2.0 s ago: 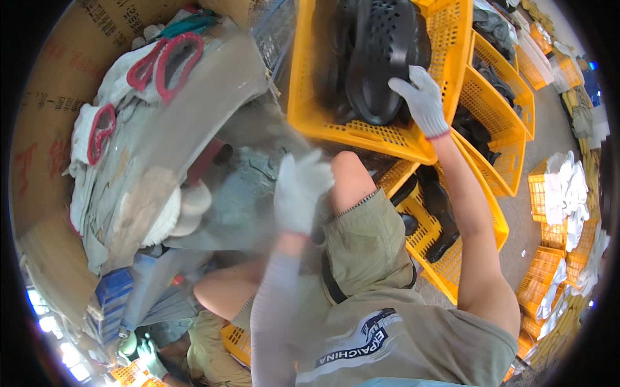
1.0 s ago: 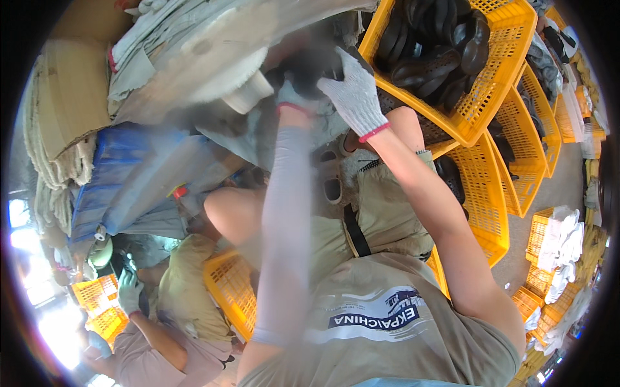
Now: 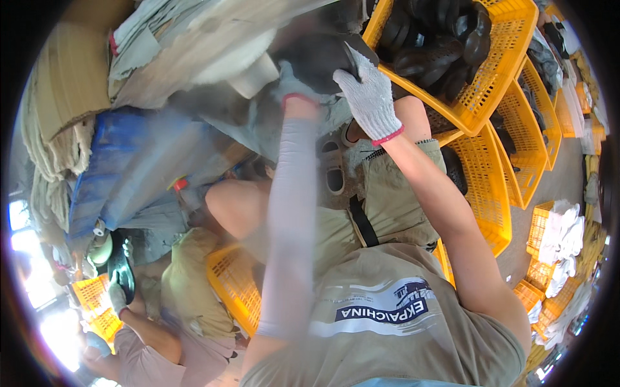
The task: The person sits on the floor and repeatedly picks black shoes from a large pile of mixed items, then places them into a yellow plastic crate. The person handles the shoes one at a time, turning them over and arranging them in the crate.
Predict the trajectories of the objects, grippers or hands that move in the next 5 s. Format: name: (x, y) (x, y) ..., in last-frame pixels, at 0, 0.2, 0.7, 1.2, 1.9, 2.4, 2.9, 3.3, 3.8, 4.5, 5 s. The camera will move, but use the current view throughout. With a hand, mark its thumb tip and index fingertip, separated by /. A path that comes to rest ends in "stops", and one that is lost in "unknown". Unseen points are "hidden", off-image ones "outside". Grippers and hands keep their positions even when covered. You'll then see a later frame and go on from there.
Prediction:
black perforated clog: (318, 62) (301, 69) (313, 108) (332, 94) (303, 111) (318, 127) (280, 100) (282, 102) (302, 144) hidden hidden
black perforated clog: hidden hidden hidden hidden hidden hidden hidden hidden hidden (422, 64) (423, 117)
left hand: (283, 58)/(298, 55) (276, 76)/(274, 79) (292, 81)/(298, 78) (322, 86)/(320, 91) (292, 91)/(312, 93) (263, 86)/(282, 78) (258, 75)/(274, 68) (261, 83)/(274, 76) (250, 77)/(262, 66) (383, 104)/(390, 104) (411, 117)/(407, 99)
right hand: (336, 72)/(340, 46) (319, 68)/(315, 52) (294, 68)/(308, 46) (336, 149)/(342, 102) (301, 153)/(300, 121) (270, 114)/(282, 89) (272, 121)/(278, 105) (294, 117)/(292, 109) (278, 123)/(274, 100) (438, 51)/(434, 46) (430, 92)/(448, 53)

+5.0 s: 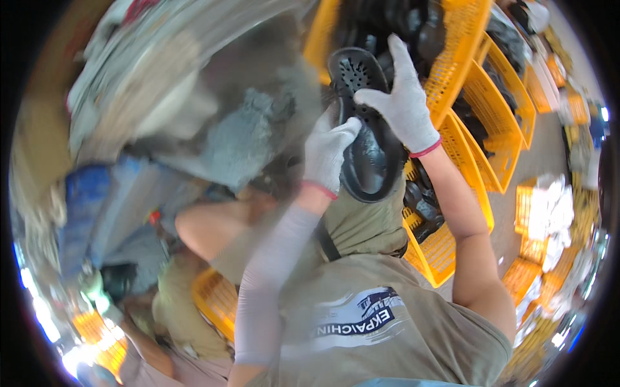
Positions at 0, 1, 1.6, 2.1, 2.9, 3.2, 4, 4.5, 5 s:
black perforated clog: (366, 126) (248, 152) (262, 89) (244, 92) (255, 88) (244, 93) (283, 127) (273, 106) (239, 132)
left hand: (352, 129)/(347, 110) (261, 164)/(242, 144) (231, 85)/(249, 79) (231, 104)/(223, 109) (228, 86)/(247, 78) (228, 124)/(225, 109) (272, 125)/(264, 108) (267, 108)/(260, 95) (213, 119)/(222, 109)
right hand: (371, 98)/(387, 53) (283, 179)/(274, 169) (281, 108)/(296, 63) (250, 88)/(257, 76) (272, 99)/(272, 66) (256, 92)/(253, 80) (299, 130)/(292, 113) (285, 112)/(285, 102) (225, 168)/(231, 143)

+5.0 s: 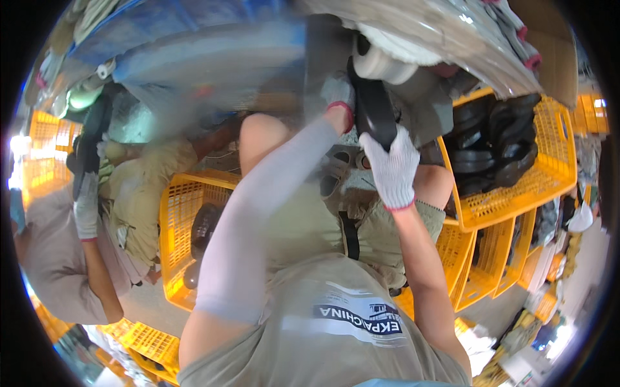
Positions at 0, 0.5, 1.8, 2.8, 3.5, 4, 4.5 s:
black perforated clog: (374, 108) (373, 91) (360, 94) (369, 117) (400, 167) hidden hidden
black perforated clog: hidden hidden hidden hidden hidden (471, 132) (498, 167)
left hand: (349, 74)/(360, 74) (353, 65)/(367, 66) (357, 75)/(364, 70) (377, 100)/(383, 90) (377, 119)/(380, 103) (369, 130)/(371, 150) (475, 198)/(498, 182)
right hand: (362, 127)/(382, 116) (363, 109)/(380, 100) (362, 95)/(374, 96) (393, 117)/(384, 108) (426, 173)/(422, 158) (454, 122)/(466, 132) (496, 200)/(498, 208)

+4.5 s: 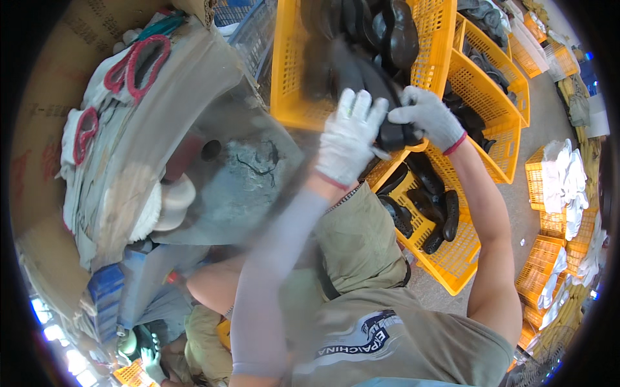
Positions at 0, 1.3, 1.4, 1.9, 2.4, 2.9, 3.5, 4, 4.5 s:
black perforated clog: (356, 85) (302, 188) (290, 190) (230, 143) (226, 175) (238, 154) (221, 168) (224, 171) (240, 206)
left hand: (374, 139)/(371, 99) (263, 168)/(289, 156) (251, 171)/(276, 157) (209, 144)/(220, 130) (224, 172)/(212, 170) (204, 150)/(224, 139) (224, 177)/(212, 175) (209, 169)/(224, 167) (199, 192)/(206, 178)
right hand: (396, 110)/(410, 110) (334, 207)/(323, 166) (327, 205)/(317, 162) (237, 158)/(244, 121) (213, 154)/(222, 146) (253, 185)/(259, 139) (216, 160)/(220, 151) (229, 185)/(228, 163) (237, 253)/(236, 230)

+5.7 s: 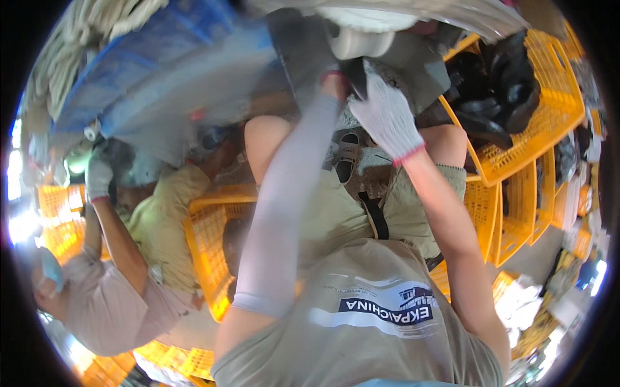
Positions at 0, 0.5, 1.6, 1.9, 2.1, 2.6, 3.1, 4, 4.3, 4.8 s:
black perforated clog: hidden hidden (452, 87) (492, 109) (435, 129) (400, 56) (375, 105) (371, 62) (376, 92) (382, 108)
left hand: (337, 39)/(352, 40) (333, 52)/(347, 49) (465, 131)/(468, 135) (444, 79)/(453, 99) (434, 99)/(439, 102) (369, 39)/(384, 41) (362, 70)/(362, 58) (338, 75)/(339, 65) (366, 69)/(362, 66) (357, 74)/(357, 85)
right hand: (359, 109)/(365, 93) (360, 93)/(366, 82) (458, 84)/(461, 74) (476, 159)/(478, 147) (476, 176)/(482, 161) (416, 67)/(436, 53) (388, 49)/(399, 43) (407, 59)/(401, 60) (382, 60)/(401, 37) (393, 152)/(394, 133)

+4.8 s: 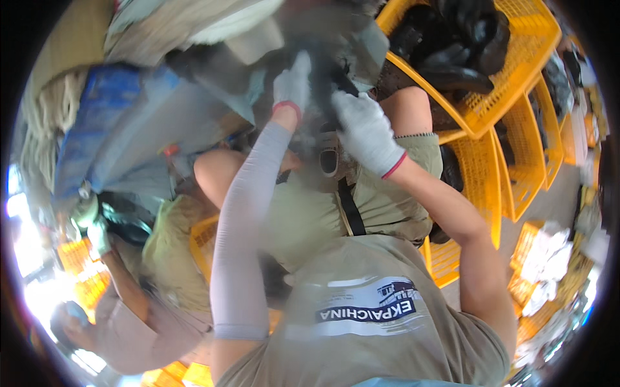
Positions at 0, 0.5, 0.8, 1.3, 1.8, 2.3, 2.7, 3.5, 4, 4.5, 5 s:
black perforated clog: (325, 92) (307, 81) (294, 58) (286, 67) (292, 71) (310, 111) (317, 130) hidden hidden hidden hidden
black perforated clog: (457, 79) (457, 79) (457, 79) (457, 79) (457, 79) (457, 79) (457, 79) (454, 75) (348, 65) (309, 38) (334, 69)
left hand: (295, 66)/(302, 76) (276, 57)/(297, 50) (271, 54)/(283, 51) (259, 48)/(274, 43) (265, 57)/(278, 50) (262, 48)/(277, 43) (288, 80)/(309, 73) (415, 89)/(418, 87) (309, 50)/(334, 44) (295, 38)/(303, 36) (294, 33)/(310, 41)
right hand: (338, 133)/(332, 114) (288, 113)/(296, 82) (286, 76)/(299, 62) (288, 95)/(289, 72) (295, 86)/(297, 71) (279, 98)/(278, 66) (328, 146)/(323, 102) (455, 82)/(453, 66) (389, 95)/(398, 49) (323, 42)/(335, 16) (320, 52)/(336, 24)

